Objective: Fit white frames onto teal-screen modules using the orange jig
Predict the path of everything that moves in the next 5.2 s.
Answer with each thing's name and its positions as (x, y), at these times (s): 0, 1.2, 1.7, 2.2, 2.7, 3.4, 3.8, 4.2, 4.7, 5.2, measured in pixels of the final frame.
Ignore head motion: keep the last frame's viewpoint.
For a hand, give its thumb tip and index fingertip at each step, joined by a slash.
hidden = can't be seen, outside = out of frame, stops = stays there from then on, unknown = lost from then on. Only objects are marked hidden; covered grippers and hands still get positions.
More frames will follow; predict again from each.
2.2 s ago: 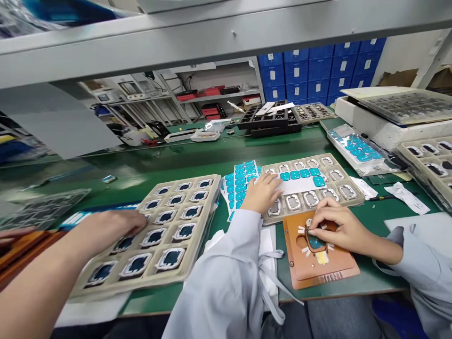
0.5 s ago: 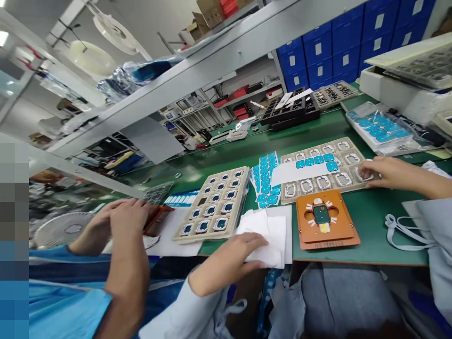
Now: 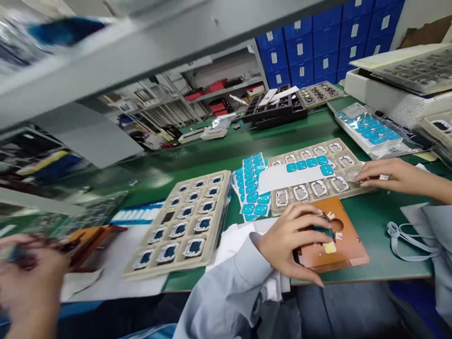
white sticker backing sheet: (295, 173) (295, 173) (295, 173) (293, 172) (295, 174) (296, 175) (298, 176) (298, 175) (292, 176) (286, 179)
teal adhesive screen piece: (323, 232) (323, 232) (324, 227) (350, 171) (360, 163) (353, 177) stops
teal adhesive screen piece: (291, 168) (291, 168) (291, 168) (291, 168) (291, 168) (295, 170) (309, 175) (309, 172) (322, 223) (324, 228)
teal adhesive screen piece: (302, 165) (302, 165) (302, 165) (302, 165) (302, 165) (310, 166) (328, 172) (327, 171) (293, 168) (293, 168)
teal adhesive screen piece: (311, 162) (311, 162) (311, 162) (311, 162) (311, 162) (324, 164) (317, 164) (310, 164) (302, 163) (302, 164)
white plastic frame: (378, 177) (319, 225) (322, 226) (349, 171) (359, 165) (353, 177) stops
left hand: (327, 291)/(331, 243) (329, 247)/(318, 213) (325, 249)/(322, 213) (288, 184)/(282, 172) (292, 186)/(281, 172) (292, 188)/(287, 173) (293, 190)/(299, 185) (295, 192)/(301, 188) (291, 192)/(289, 190) (321, 260)/(323, 236)
right hand: (361, 186)/(351, 187) (327, 239)/(328, 230) (331, 244)/(328, 224) (359, 166)/(346, 171) (366, 163)/(352, 168) (352, 176)/(344, 175) (327, 191)/(316, 193) (331, 191)/(310, 187) (339, 208)/(328, 216) (336, 226)/(323, 224)

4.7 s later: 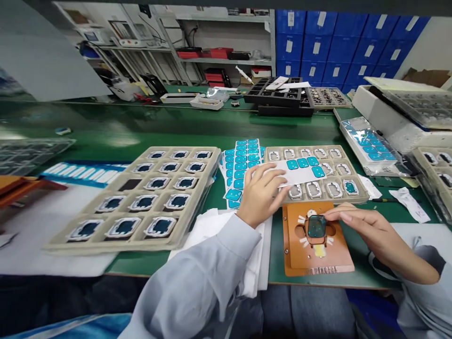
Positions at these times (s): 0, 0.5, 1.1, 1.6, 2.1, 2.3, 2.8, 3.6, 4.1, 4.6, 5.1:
teal adhesive screen piece: (316, 227) (320, 231) (318, 231) (316, 234) (316, 234) (316, 234) (316, 234) (346, 196) (354, 181) (333, 188) hidden
teal adhesive screen piece: (292, 165) (292, 165) (292, 165) (292, 165) (292, 165) (292, 165) (292, 165) (292, 165) (292, 165) (293, 155) (304, 170)
teal adhesive screen piece: (303, 163) (303, 163) (303, 163) (303, 163) (303, 163) (303, 163) (303, 163) (303, 163) (303, 163) (305, 154) (304, 155)
white plastic frame: (333, 189) (333, 189) (333, 189) (339, 207) (329, 221) (330, 220) (314, 231) (346, 196) (354, 182) (333, 188) (333, 189)
left hand: (289, 189)/(286, 187) (314, 266)/(315, 241) (314, 277)/(321, 241) (315, 273)/(315, 240) (316, 277)/(319, 241) (317, 276)/(319, 243) (318, 260)/(311, 213) (283, 180)/(282, 168) (286, 179)/(274, 165) (283, 176)/(275, 158) (285, 179)/(291, 168)
right hand: (339, 216)/(324, 221) (331, 233)/(318, 228) (337, 200)/(331, 194) (348, 211)/(341, 206) (338, 237)/(336, 228) (339, 230)/(332, 216) (326, 242)/(321, 231) (354, 198)/(345, 204) (366, 177)/(345, 188) (338, 189)/(334, 179) (321, 176)/(314, 170)

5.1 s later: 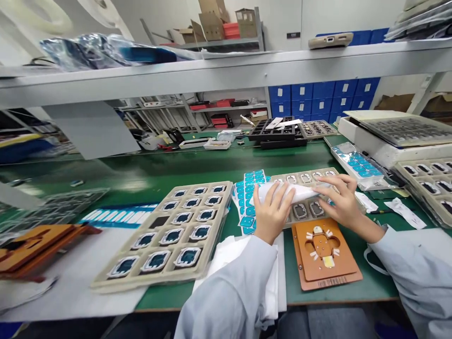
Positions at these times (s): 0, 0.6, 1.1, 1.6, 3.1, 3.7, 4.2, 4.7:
white sticker backing sheet: (295, 192) (294, 190) (283, 197) (287, 194) stops
teal adhesive screen piece: (305, 192) (324, 214) (318, 246) (325, 250) (324, 244) (324, 244) (324, 244) (329, 239)
white plastic frame: (317, 208) (317, 208) (317, 208) (317, 208) (324, 206) (328, 234) (322, 242) (329, 240)
left hand: (291, 200)/(295, 191) (284, 200)/(277, 184) (284, 204)/(283, 196) (323, 268)/(326, 247) (323, 278)/(327, 253) (327, 269)/(323, 246) (325, 257)/(316, 232) (316, 238)/(313, 215)
right hand: (319, 194)/(313, 190) (335, 217)/(328, 222) (332, 255)/(324, 258) (332, 212)/(328, 210) (333, 214)/(327, 213) (338, 242)/(331, 234) (330, 256)/(328, 245) (331, 245)/(327, 228)

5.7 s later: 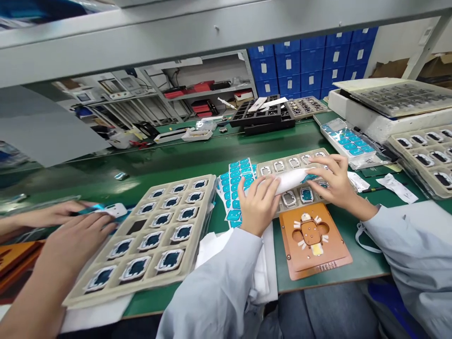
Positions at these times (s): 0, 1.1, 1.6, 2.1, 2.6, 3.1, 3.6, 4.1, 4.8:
white sticker backing sheet: (288, 181) (279, 185) stops
teal adhesive screen piece: (309, 176) (307, 232) (309, 234) (309, 234) (311, 234) (310, 232) (310, 232) (311, 230) (310, 221)
white plastic frame: (288, 198) hidden (291, 194) (308, 220) (320, 214) (317, 215) (309, 229) (311, 230) (310, 221)
left hand: (279, 192)/(282, 179) (288, 203)/(290, 197) (290, 204)/(290, 203) (306, 232)/(311, 227) (311, 263)/(313, 240) (308, 252)/(305, 233) (317, 256)/(306, 219) (317, 251)/(310, 218) (318, 242)/(308, 204)
right hand: (310, 177)/(306, 174) (319, 219)/(314, 226) (312, 195)/(307, 192) (313, 216)/(311, 212) (313, 207)/(314, 204) (326, 226)/(320, 215) (321, 239)/(315, 230) (319, 242)/(314, 227) (316, 241)/(312, 206)

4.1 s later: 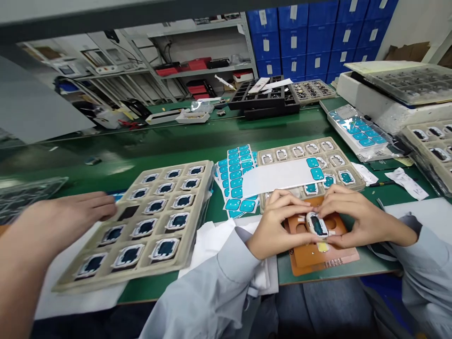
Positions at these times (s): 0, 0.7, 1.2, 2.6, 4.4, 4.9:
teal adhesive screen piece: (317, 225) (318, 216) (317, 219) (337, 212) hidden hidden
white plastic frame: (317, 225) (318, 216) (317, 219) (314, 222) outside hidden
left hand: (323, 247)/(316, 212) (324, 238)/(316, 198) (313, 235)/(307, 211) (312, 237)/(323, 212) outside unknown
right hand: (325, 237)/(320, 223) (323, 237)/(319, 199) (319, 238)/(322, 211) (344, 208)/(339, 208) (330, 174)/(326, 166) (304, 177)/(305, 163)

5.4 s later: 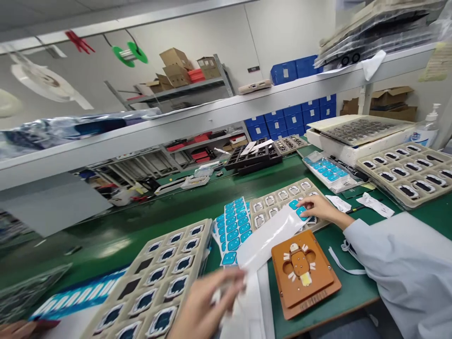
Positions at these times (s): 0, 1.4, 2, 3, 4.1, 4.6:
white sticker backing sheet: (272, 235) (261, 218) stops
teal adhesive screen piece: (302, 213) (298, 256) (295, 259) (303, 261) (300, 258) (296, 258)
white plastic frame: hidden (270, 228) (272, 229) (309, 243) (313, 243) (305, 250)
left hand: (245, 277)/(252, 270) (274, 229)/(277, 225) (277, 234)/(283, 216) (306, 294)/(304, 271) (306, 280)/(298, 263) (307, 271)/(289, 249)
right hand: (301, 216)/(298, 208) (310, 261)/(301, 268) (311, 266)/(307, 272) (312, 264)/(310, 251) (323, 255)/(312, 243) (315, 261)/(307, 245)

